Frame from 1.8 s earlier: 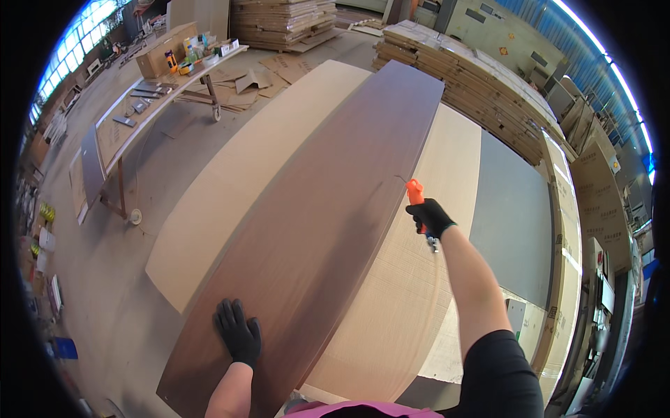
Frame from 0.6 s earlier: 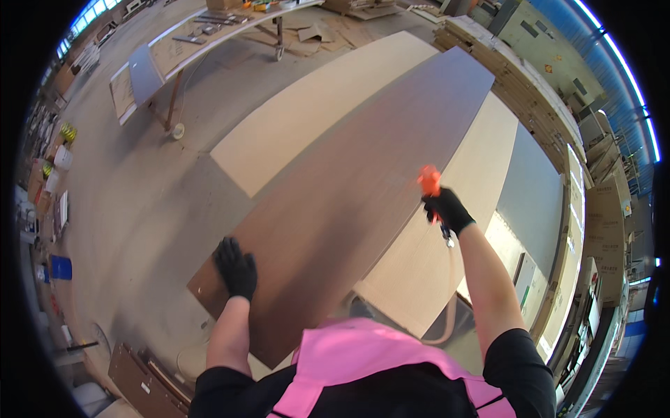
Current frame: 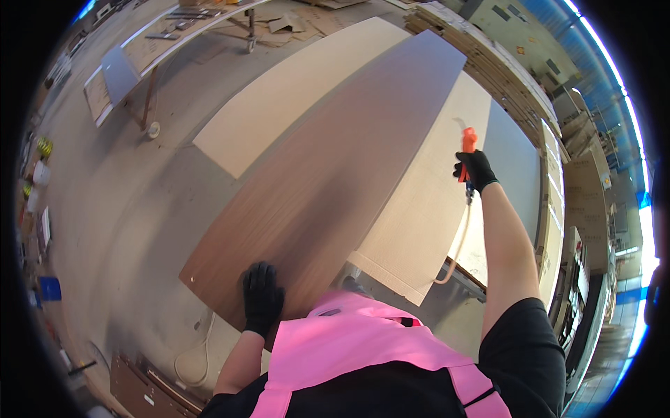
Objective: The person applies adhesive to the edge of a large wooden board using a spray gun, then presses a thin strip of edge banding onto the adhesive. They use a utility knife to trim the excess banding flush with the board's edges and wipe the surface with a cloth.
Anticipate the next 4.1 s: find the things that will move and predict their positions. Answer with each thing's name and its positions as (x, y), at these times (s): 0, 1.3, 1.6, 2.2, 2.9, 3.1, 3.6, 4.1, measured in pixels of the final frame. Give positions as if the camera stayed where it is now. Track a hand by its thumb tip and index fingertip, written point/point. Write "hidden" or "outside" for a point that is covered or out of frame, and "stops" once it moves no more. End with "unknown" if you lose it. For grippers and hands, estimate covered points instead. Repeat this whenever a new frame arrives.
orange spray gun with hose: (468, 145) (271, 235) (293, 298) (465, 248) hidden hidden hidden hidden
left hand: (280, 290)/(270, 269) (225, 304)/(225, 297) (203, 297)/(207, 289) (202, 307)/(211, 298) (320, 344)/(318, 338) (292, 360)/(293, 360) (248, 409)/(249, 408) (192, 351)/(191, 348)
right hand: (449, 156)/(452, 158) (297, 258)/(295, 246) (325, 300)/(321, 296) (443, 257)/(442, 253) (400, 235)/(402, 214) (349, 255)/(341, 239) (301, 241)/(307, 223) (305, 223)/(323, 213)

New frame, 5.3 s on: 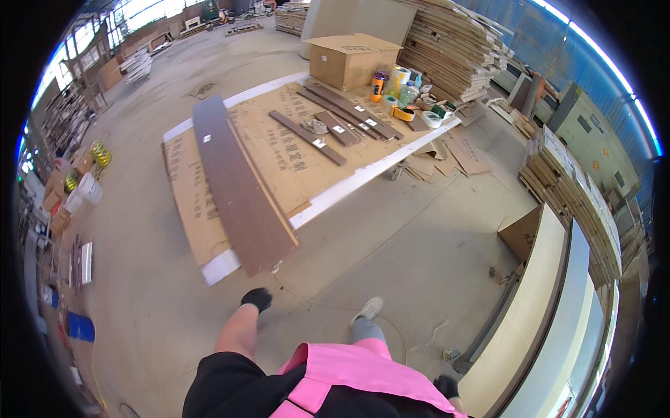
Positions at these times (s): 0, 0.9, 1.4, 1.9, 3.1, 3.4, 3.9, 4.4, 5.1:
metal utility knife: hidden (348, 138) hidden hidden (519, 286) (491, 378) outside outside outside
left hand: (269, 300)/(266, 299) (359, 149)/(355, 146) (353, 140)/(348, 141) (372, 136)/(368, 136) (514, 277)/(510, 279) (490, 361)/(487, 363) (491, 398)/(494, 405) (482, 401)/(499, 409) (484, 400)/(500, 409)
right hand: (443, 372)/(438, 375) (482, 258)/(480, 260) (457, 240)/(458, 244) (460, 236)/(460, 240) (510, 302)/(509, 302) (498, 376)/(497, 373) outside outside outside

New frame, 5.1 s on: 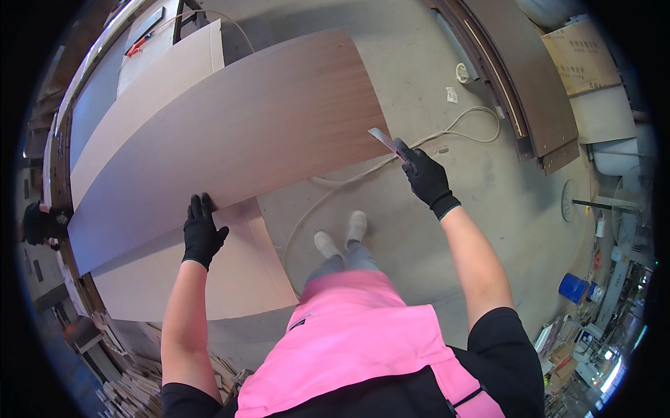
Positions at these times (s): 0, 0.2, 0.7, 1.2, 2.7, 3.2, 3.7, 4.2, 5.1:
metal utility knife: (392, 146) (383, 149) (357, 160) (285, 180) (347, 43) (365, 81) (410, 168) (507, 143) (417, 19)
left hand: (222, 230)/(201, 193) (223, 230)/(202, 193) (225, 229)/(205, 192) (218, 228)/(209, 193) (341, 203)/(331, 161) (336, 197)/(322, 156) (330, 192)/(315, 160) (387, 142)/(357, 115) (297, 68)/(265, 79)
right hand: (405, 166)/(399, 140) (400, 169)/(392, 142) (372, 182)/(362, 156) (304, 197)/(290, 175) (349, 43)/(351, 43) (368, 82)/(367, 80) (417, 170)/(412, 169) (501, 136)/(500, 140) (459, 34)/(459, 38)

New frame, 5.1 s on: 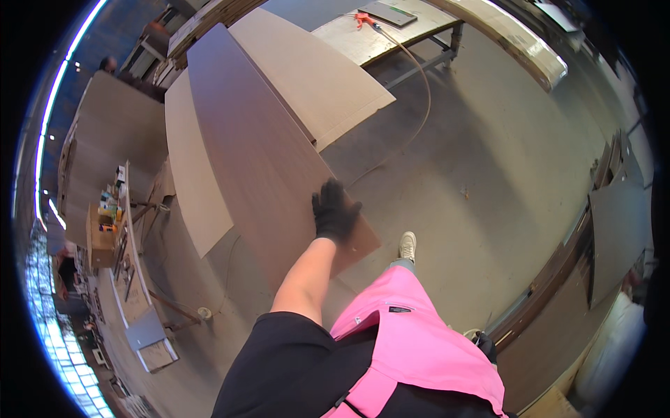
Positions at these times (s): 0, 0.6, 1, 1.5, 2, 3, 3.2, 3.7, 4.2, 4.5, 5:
metal utility knife: (468, 294) (521, 198) (444, 89) (315, 45) (249, 52) (263, 72) (278, 82) (274, 63) (258, 63) (267, 76) (278, 88)
left hand: (357, 205)/(337, 183) (349, 185)/(329, 171) (343, 181)/(315, 173) (288, 112)/(269, 106) (230, 84)/(219, 85) (234, 109)/(224, 107) (241, 157)/(228, 156) (244, 148)/(228, 147) (233, 120)/(219, 121) (232, 119)/(219, 120) (237, 124)/(225, 123)
right hand: (482, 332)/(478, 333) (518, 188)/(515, 192) (441, 84)/(438, 89) (314, 45)/(315, 48) (252, 50)/(254, 53) (265, 69)/(265, 70) (282, 83)/(279, 85) (277, 60)/(280, 63) (261, 59)/(260, 61) (268, 70)/(268, 72) (283, 85)/(282, 85)

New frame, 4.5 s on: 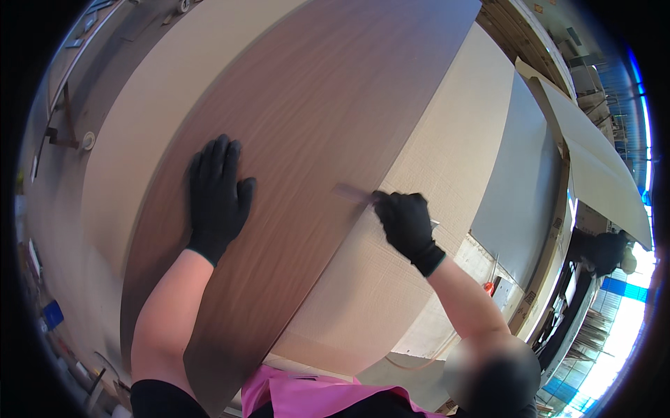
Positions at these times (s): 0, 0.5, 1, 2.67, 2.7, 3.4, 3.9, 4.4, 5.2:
metal utility knife: (371, 198) (340, 246) (285, 314) (221, 400) (214, 396) (187, 322) (182, 312) (170, 327) (216, 197)
left hand: (245, 179)/(233, 144) (240, 197)/(229, 170) (156, 342)/(139, 333) (189, 401)/(188, 396) (190, 400)/(189, 396) (108, 341)/(111, 336) (56, 272)/(59, 270) (59, 124)/(60, 125) (108, 27)/(111, 27)
right hand: (384, 198)/(382, 192) (346, 260)/(348, 252) (291, 327)/(293, 321) (220, 401)/(219, 396) (208, 395)/(208, 390) (184, 321)/(190, 319) (176, 315)/(190, 313) (161, 324)/(178, 333) (201, 196)/(220, 208)

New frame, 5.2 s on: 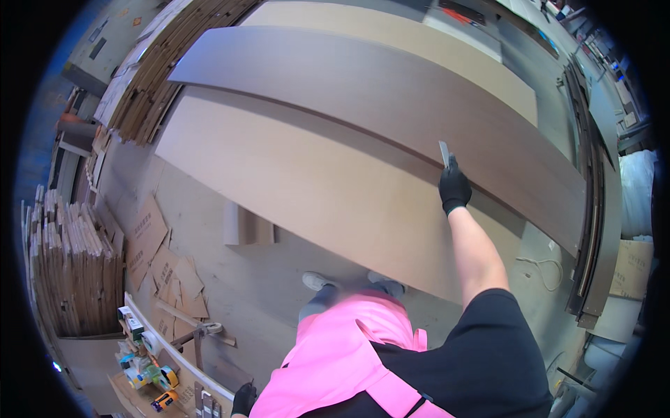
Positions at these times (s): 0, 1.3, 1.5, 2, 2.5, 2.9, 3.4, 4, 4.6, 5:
metal utility knife: (446, 158) (216, 80) (202, 79) (194, 82) (187, 89) (186, 94) (192, 78) (204, 64) (205, 57) (215, 25)
left hand: (255, 389)/(253, 387) (134, 275)/(138, 277) (111, 257)/(113, 257) (124, 146)/(127, 144) (138, 106)/(141, 109) (182, 49)/(186, 49) (200, 39)/(203, 41) (218, 28)/(222, 31) (248, 10)/(253, 12) (233, 15)/(236, 20)
right hand: (448, 168)/(451, 155) (213, 85)/(221, 79) (200, 83)/(207, 77) (190, 90)/(197, 81) (182, 96)/(190, 88) (179, 98)/(185, 95) (188, 81)/(191, 79) (196, 68)/(199, 68) (200, 57)/(203, 59) (213, 21)/(223, 26)

